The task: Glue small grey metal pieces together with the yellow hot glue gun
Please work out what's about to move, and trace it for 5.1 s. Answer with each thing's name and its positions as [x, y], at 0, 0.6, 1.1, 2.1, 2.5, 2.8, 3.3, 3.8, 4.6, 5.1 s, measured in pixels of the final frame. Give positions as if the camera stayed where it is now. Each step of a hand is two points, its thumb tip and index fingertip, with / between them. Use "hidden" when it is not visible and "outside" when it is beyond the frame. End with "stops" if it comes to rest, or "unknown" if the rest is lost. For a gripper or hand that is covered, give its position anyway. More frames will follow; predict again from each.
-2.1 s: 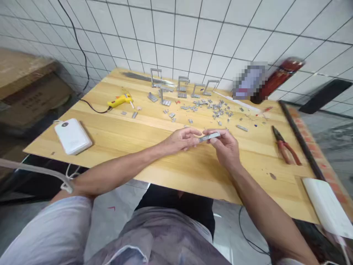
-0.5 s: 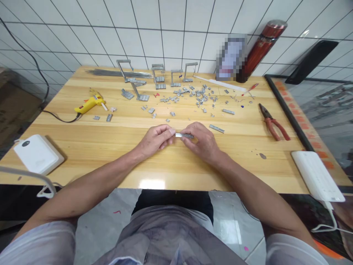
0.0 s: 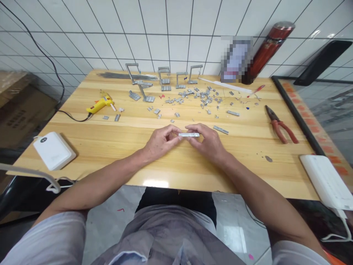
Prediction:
grey metal strip: [189, 135] [191, 133] [189, 135] [190, 139] [190, 139] [190, 139] [190, 139] [188, 130] [188, 142] [188, 142]
grey metal strip: [221, 130] [221, 130] [221, 130] [221, 130] [221, 130] [221, 130] [221, 130] [221, 130] [216, 129] [181, 134]
left hand: [184, 138]/[180, 136] [182, 138]/[180, 136] [184, 138]/[181, 138] [174, 128]/[168, 135] [174, 127]/[173, 130] [174, 130]/[174, 132] [180, 141]/[183, 137] [178, 134]/[179, 134] [181, 134]/[182, 135] [177, 130]/[185, 131]
right hand: [189, 136]/[184, 130] [189, 135]/[187, 129] [187, 137]/[185, 135] [212, 111]/[207, 121] [198, 123]/[199, 125] [205, 116]/[203, 123] [226, 101]/[216, 113] [224, 104]/[223, 108] [214, 128]/[216, 133] [179, 132]/[180, 139]

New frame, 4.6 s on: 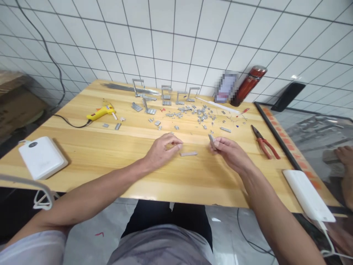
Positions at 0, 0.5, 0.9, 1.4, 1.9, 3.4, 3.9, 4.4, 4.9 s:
grey metal strip: [189, 154] [189, 154] [189, 154] [189, 154] [189, 154] [189, 154] [189, 154] [189, 154] [182, 151]
grey metal strip: [212, 142] [182, 145] [172, 130] [181, 142] [177, 140] [185, 143] [187, 142] [187, 141] [194, 138]
left hand: [181, 145]/[181, 147] [181, 141]/[185, 143] [173, 129]/[172, 130] [180, 144]/[179, 142] [180, 143]/[174, 140] [186, 148]/[183, 144] [182, 140]/[178, 139] [182, 139]/[177, 141] [182, 153]/[183, 148]
right hand: [211, 142]/[212, 146] [181, 143]/[181, 150] [189, 136]/[189, 135] [185, 148]/[182, 144] [184, 152]/[183, 145] [189, 145]/[187, 145] [198, 134]/[194, 134] [187, 144]/[187, 141] [192, 140]/[194, 137]

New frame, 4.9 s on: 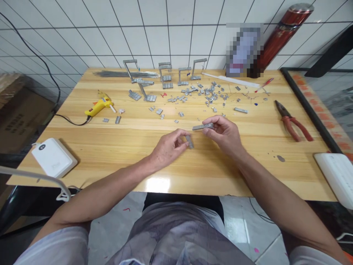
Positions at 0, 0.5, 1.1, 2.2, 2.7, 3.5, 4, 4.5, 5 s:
grey metal strip: [202, 127] [195, 135] [202, 133] [199, 119] [199, 119] [196, 118] [197, 122] [199, 130] [201, 139]
left hand: [190, 144]/[190, 138] [188, 139]/[188, 132] [191, 141]/[191, 139] [185, 135]/[189, 129] [185, 134]/[190, 130] [178, 135]/[182, 130] [171, 124]/[173, 132] [170, 122]/[168, 128] [170, 121]/[172, 133]
right hand: [200, 129]/[202, 125] [195, 135]/[192, 130] [196, 139]/[195, 139] [196, 136]/[194, 133] [195, 136]/[194, 135] [201, 134]/[196, 130] [202, 127]/[199, 129] [206, 130]/[203, 131] [206, 139]/[205, 138]

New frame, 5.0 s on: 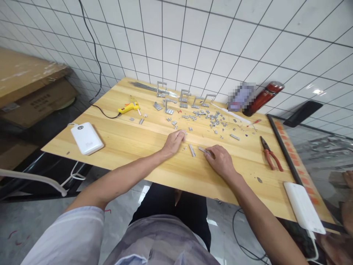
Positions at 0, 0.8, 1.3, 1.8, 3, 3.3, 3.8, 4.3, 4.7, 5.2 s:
grey metal strip: [192, 150] [192, 150] [192, 150] [192, 150] [192, 150] [192, 150] [192, 148] [222, 149] [222, 147] [221, 144]
grey metal strip: [204, 150] [201, 147] [202, 148] [202, 148] [225, 144] [232, 146] stops
left hand: [184, 132]/[182, 141] [182, 126]/[182, 140] [191, 133]/[176, 148] [187, 132]/[185, 148] [185, 128]/[185, 143] [186, 128]/[186, 143] [194, 129]/[190, 143] [193, 146]/[183, 150] [207, 131]/[202, 137] [134, 107]/[129, 102]
right hand: [206, 153]/[205, 152] [206, 148]/[204, 147] [209, 149]/[207, 149] [209, 146]/[206, 147] [229, 148]/[227, 148] [236, 149]/[236, 149] [192, 151]/[192, 145] [219, 149]/[222, 149] [207, 129]/[200, 131] [214, 140]/[212, 139]

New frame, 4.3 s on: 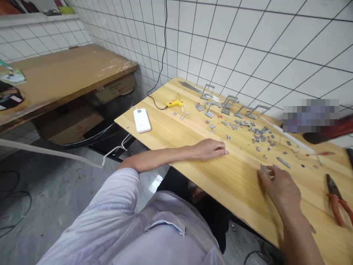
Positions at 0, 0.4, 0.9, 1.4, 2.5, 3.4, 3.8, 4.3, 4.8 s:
yellow hot glue gun: [175, 103] [175, 103] [180, 103] [178, 103] [193, 116] [212, 132] [210, 122] [211, 120] [212, 124]
left hand: [232, 154]/[219, 155] [254, 143]/[246, 148] [180, 103]/[177, 98] [176, 106]/[174, 102] [197, 114]/[194, 114] [211, 133]/[212, 130] [209, 128]/[210, 122] [210, 124]/[211, 116] [211, 128]/[211, 121]
right hand: [259, 168]/[263, 170] [256, 142]/[244, 141] [257, 156]/[254, 155] [256, 158]/[252, 157] [257, 160]/[250, 161] [249, 150]/[244, 151] [249, 149]/[245, 151] [249, 151]/[245, 151] [241, 154]/[236, 157]

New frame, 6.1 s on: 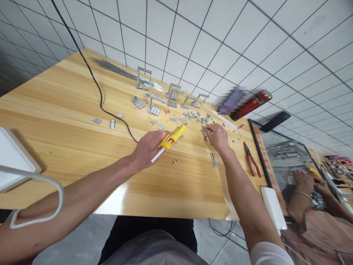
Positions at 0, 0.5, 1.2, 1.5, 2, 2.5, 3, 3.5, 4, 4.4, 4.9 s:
yellow hot glue gun: [173, 137] [172, 135] [172, 136] [172, 136] [171, 137] [173, 146] [174, 152] [172, 146] [174, 145] [175, 147] [177, 152]
small grey metal piece: hidden hidden [205, 121] [201, 132] [190, 149] [188, 151] [188, 152] [187, 153] [189, 153] [192, 151] [189, 152]
left hand: [166, 143]/[170, 137] [165, 143]/[169, 136] [165, 142]/[168, 137] [167, 142]/[169, 138] [166, 143]/[168, 138] [168, 150]/[168, 143] [168, 155]/[169, 150] [165, 151]/[168, 146] [167, 150]/[168, 146] [169, 152]/[170, 149] [175, 156]/[171, 153]
right hand: [207, 131]/[203, 130] [208, 131]/[206, 132] [205, 123]/[202, 122] [204, 133]/[200, 132] [193, 152]/[194, 149] [192, 153]/[191, 150] [193, 151]/[188, 149] [191, 152]/[184, 149] [189, 155]/[191, 156] [194, 154]/[190, 151] [192, 154]/[188, 150]

